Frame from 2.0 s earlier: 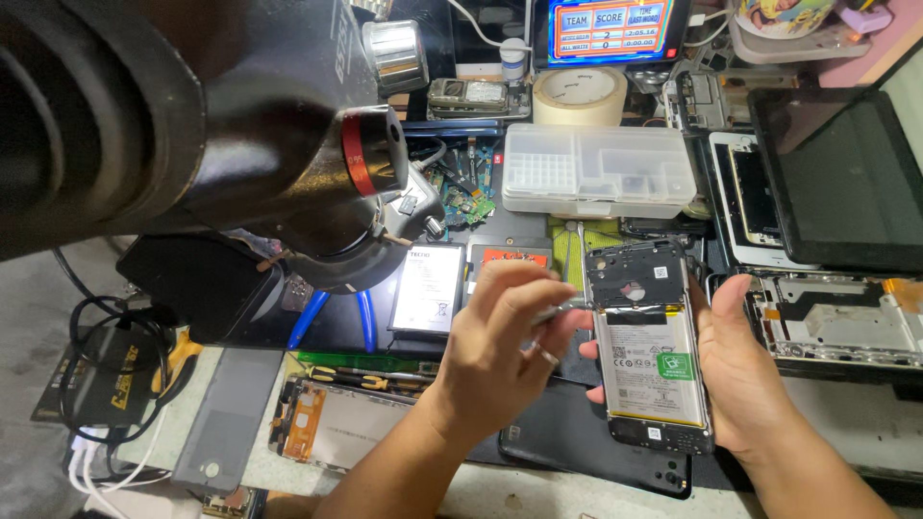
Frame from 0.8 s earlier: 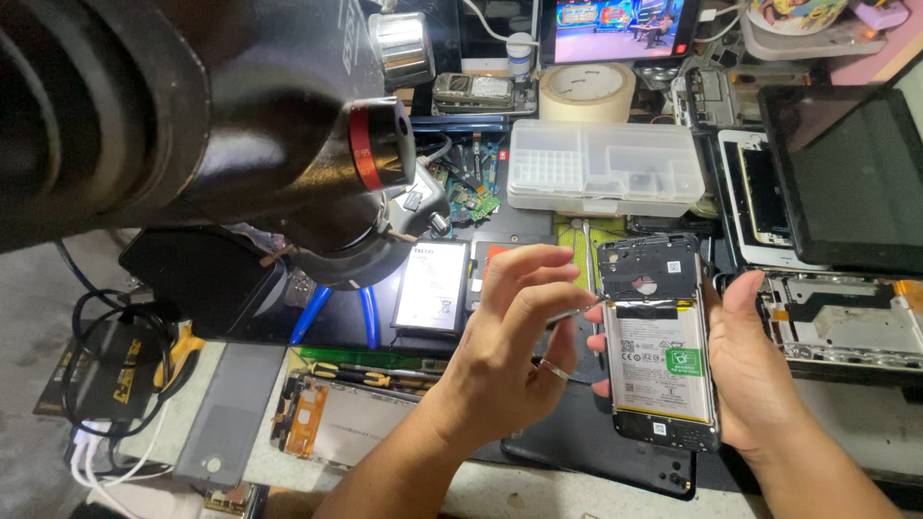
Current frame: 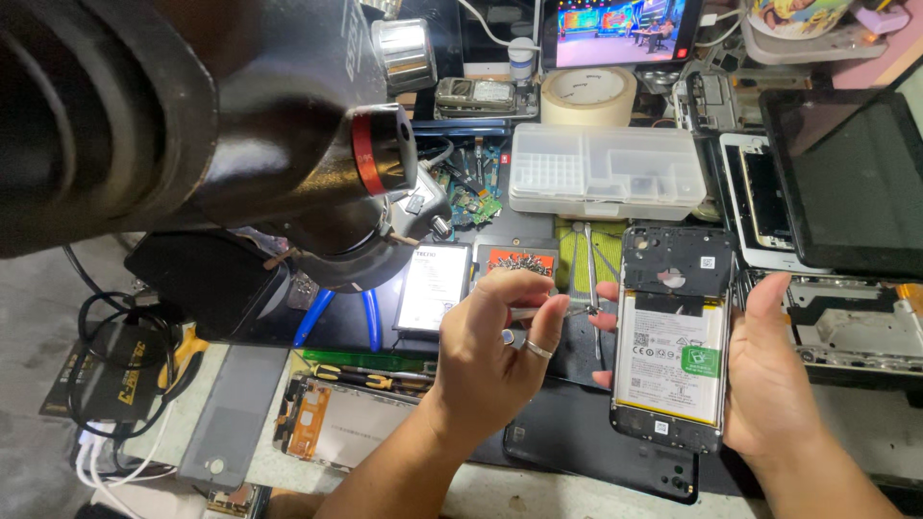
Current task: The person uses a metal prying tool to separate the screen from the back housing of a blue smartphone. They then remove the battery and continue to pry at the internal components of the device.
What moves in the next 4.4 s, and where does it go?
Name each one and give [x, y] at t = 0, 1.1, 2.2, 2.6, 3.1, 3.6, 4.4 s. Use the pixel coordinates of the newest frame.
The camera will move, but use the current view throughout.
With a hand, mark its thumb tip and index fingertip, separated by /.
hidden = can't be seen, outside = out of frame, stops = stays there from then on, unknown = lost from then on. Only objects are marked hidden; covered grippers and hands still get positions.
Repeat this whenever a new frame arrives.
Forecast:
opened smartphone with exposed battery: [671, 337] [649, 350] [640, 361] stops
silver precision screwdriver: [541, 313] [561, 314] [572, 332] [572, 332] [570, 327] [574, 330] [577, 331]
left hand: [562, 303]/[540, 281] [579, 318]/[559, 294] [592, 333]/[588, 312] [593, 336]/[583, 311] [580, 340]/[589, 303] [591, 341]/[589, 306] [590, 339]/[585, 302]
right hand: [789, 272]/[633, 266] [749, 274]/[616, 302] [728, 296]/[610, 313] [727, 298]/[611, 316] [727, 303]/[611, 314] [727, 301]/[615, 310] [730, 291]/[610, 305]

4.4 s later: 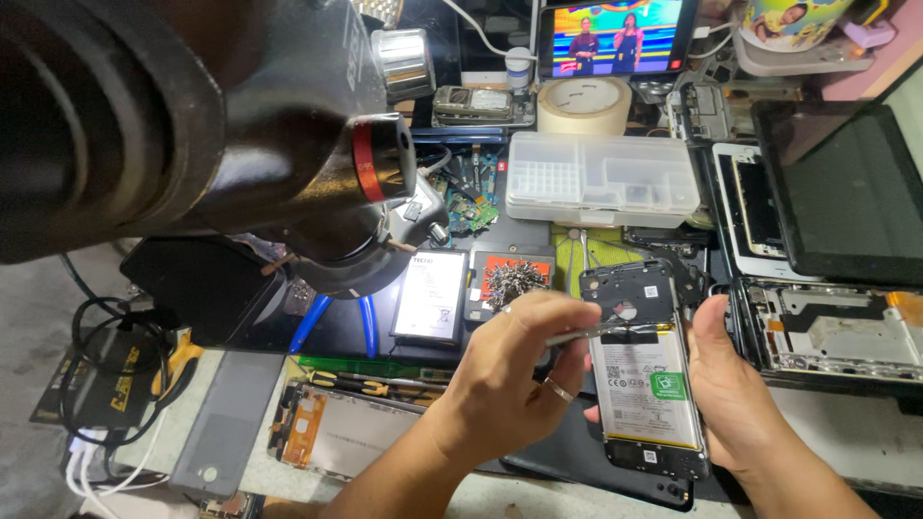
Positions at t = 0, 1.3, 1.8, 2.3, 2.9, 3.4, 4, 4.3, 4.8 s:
opened smartphone with exposed battery: [643, 368] [661, 356] [661, 355] [652, 363] [650, 365] [648, 364] [647, 365] [648, 365] [661, 355]
silver precision screwdriver: [573, 336] [531, 318] [529, 311] [535, 314] [544, 318] [537, 310] [534, 310] [534, 313] [530, 325]
left hand: [586, 343]/[580, 307] [557, 311]/[540, 283] [548, 304]/[526, 278] [554, 316]/[539, 289] [561, 325]/[560, 298] [553, 325]/[551, 274] [564, 324]/[552, 275] [556, 315]/[553, 279] [554, 320]/[541, 279]
right hand: [724, 297]/[606, 310] [778, 290]/[618, 293] [767, 291]/[623, 297] [753, 292]/[610, 295] [739, 298]/[606, 302] [736, 296]/[608, 301] [733, 295]/[607, 306] [732, 294]/[608, 304] [769, 284]/[616, 286]

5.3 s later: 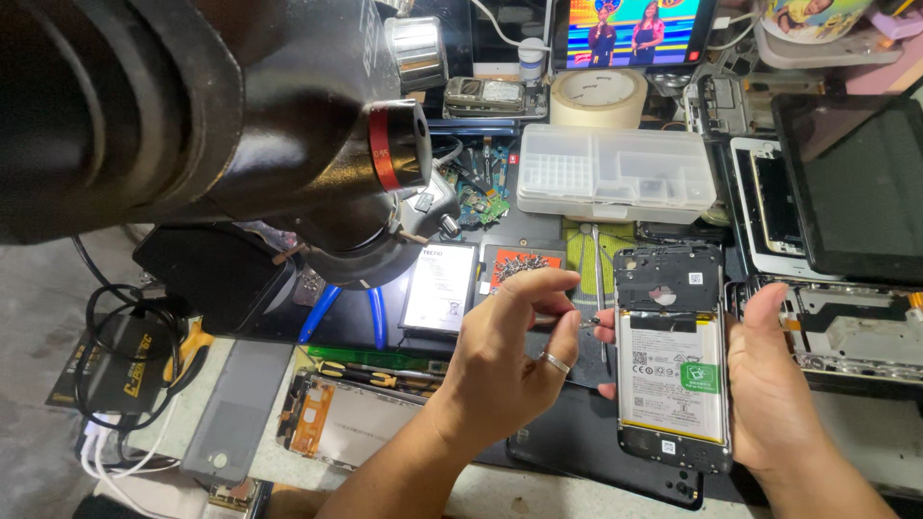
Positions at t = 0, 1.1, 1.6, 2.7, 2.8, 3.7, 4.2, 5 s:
opened smartphone with exposed battery: [672, 356] [659, 367] [654, 371] [648, 380] [651, 378] [652, 377] [661, 365] [671, 362]
silver precision screwdriver: [548, 320] [538, 298] [532, 298] [527, 301] [529, 300] [528, 299] [520, 308] [536, 324]
left hand: [576, 318]/[565, 276] [550, 299]/[523, 272] [544, 297]/[523, 275] [556, 303]/[532, 258] [551, 308]/[532, 262] [547, 302]/[540, 264] [542, 301]/[522, 265] [563, 316]/[551, 276]
right hand: [786, 282]/[626, 288] [765, 294]/[615, 304] [753, 301]/[613, 308] [728, 310]/[607, 320] [731, 309]/[609, 320] [731, 306]/[610, 319] [758, 293]/[616, 299] [792, 294]/[625, 292]

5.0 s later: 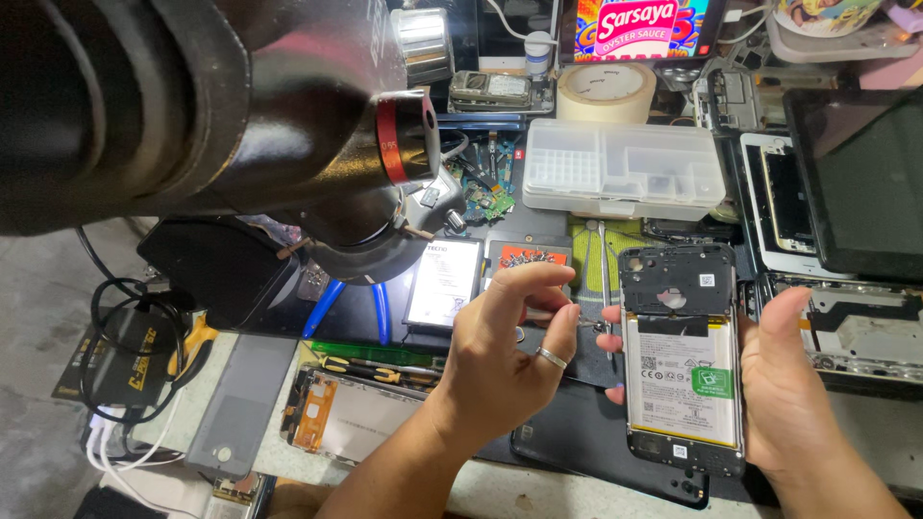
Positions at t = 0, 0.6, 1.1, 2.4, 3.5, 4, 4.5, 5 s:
opened smartphone with exposed battery: [681, 359] [688, 356] [686, 355] [655, 382] [656, 382] [654, 382] [655, 380] [664, 370]
silver precision screwdriver: [545, 319] [540, 310] [532, 299] [543, 316] [549, 305] [551, 306] [554, 307] [532, 309]
left hand: [573, 311]/[561, 271] [570, 304]/[559, 262] [555, 291]/[536, 261] [567, 314]/[551, 292] [583, 324]/[543, 261] [579, 318]/[555, 270] [569, 316]/[557, 272] [551, 305]/[520, 266]
right hand: [807, 292]/[634, 288] [818, 287]/[645, 287] [804, 288]/[643, 285] [753, 313]/[612, 317] [748, 314]/[621, 310] [743, 316]/[616, 316] [736, 313]/[616, 313] [757, 296]/[619, 298]

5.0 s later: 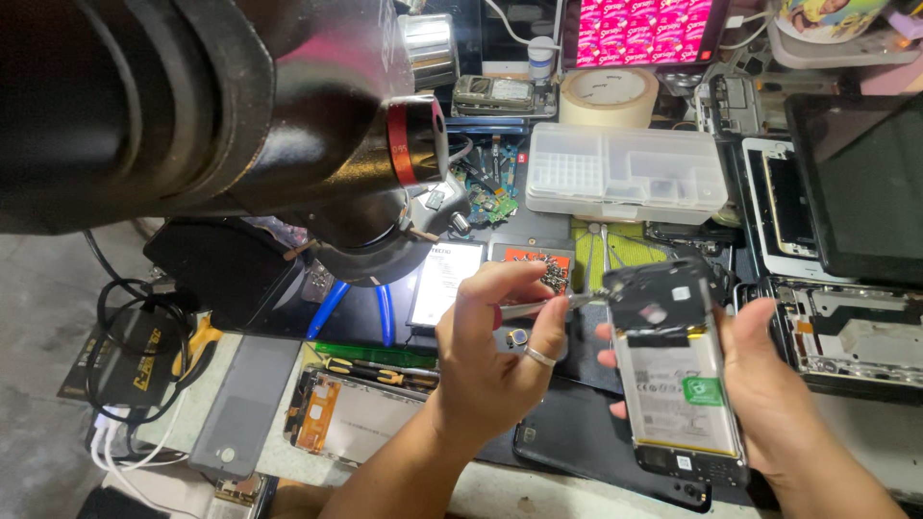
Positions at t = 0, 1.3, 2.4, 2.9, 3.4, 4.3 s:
opened smartphone with exposed battery: [672, 371] [702, 359] [669, 378] stops
silver precision screwdriver: [542, 307] [561, 320] [577, 317] [594, 316] [583, 315] [583, 314]
left hand: [562, 303]/[532, 264] [590, 324]/[585, 280] [587, 326]/[571, 293] [587, 333]/[589, 310] [603, 335]/[593, 285] [594, 321]/[586, 288]
right hand: [767, 297]/[627, 298] [854, 296]/[660, 282] [777, 312]/[630, 308] [768, 318]/[637, 308] stops

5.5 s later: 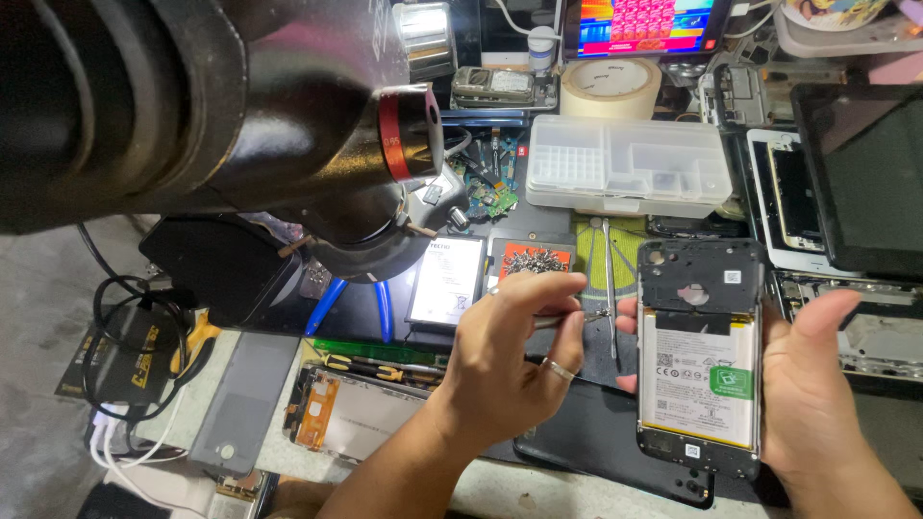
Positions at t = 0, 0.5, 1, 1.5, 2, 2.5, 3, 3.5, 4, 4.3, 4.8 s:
opened smartphone with exposed battery: [698, 358] [703, 359] [664, 381] [663, 385] [661, 382] [669, 384] [665, 387] [669, 383] [695, 368] [694, 367] [701, 364]
silver precision screwdriver: [549, 320] [555, 315] [584, 314] [608, 311] [588, 312] [589, 307] [582, 308] [563, 312] [562, 324] stops
left hand: [577, 318]/[573, 277] [578, 313]/[576, 275] [584, 326]/[560, 303] [598, 330]/[589, 311] [603, 328]/[579, 277] [609, 325]/[577, 267] [602, 317]/[582, 267] [589, 313]/[562, 272] [586, 317]/[575, 280] stops
right hand: [854, 295]/[662, 276] [866, 294]/[664, 273] [777, 312]/[638, 278] [765, 314]/[634, 288] [750, 337]/[646, 283] [681, 333]/[644, 280] [641, 373]/[642, 286] [646, 363]/[630, 300] [718, 323]/[657, 295] [716, 323]/[660, 300] [728, 321]/[667, 295]

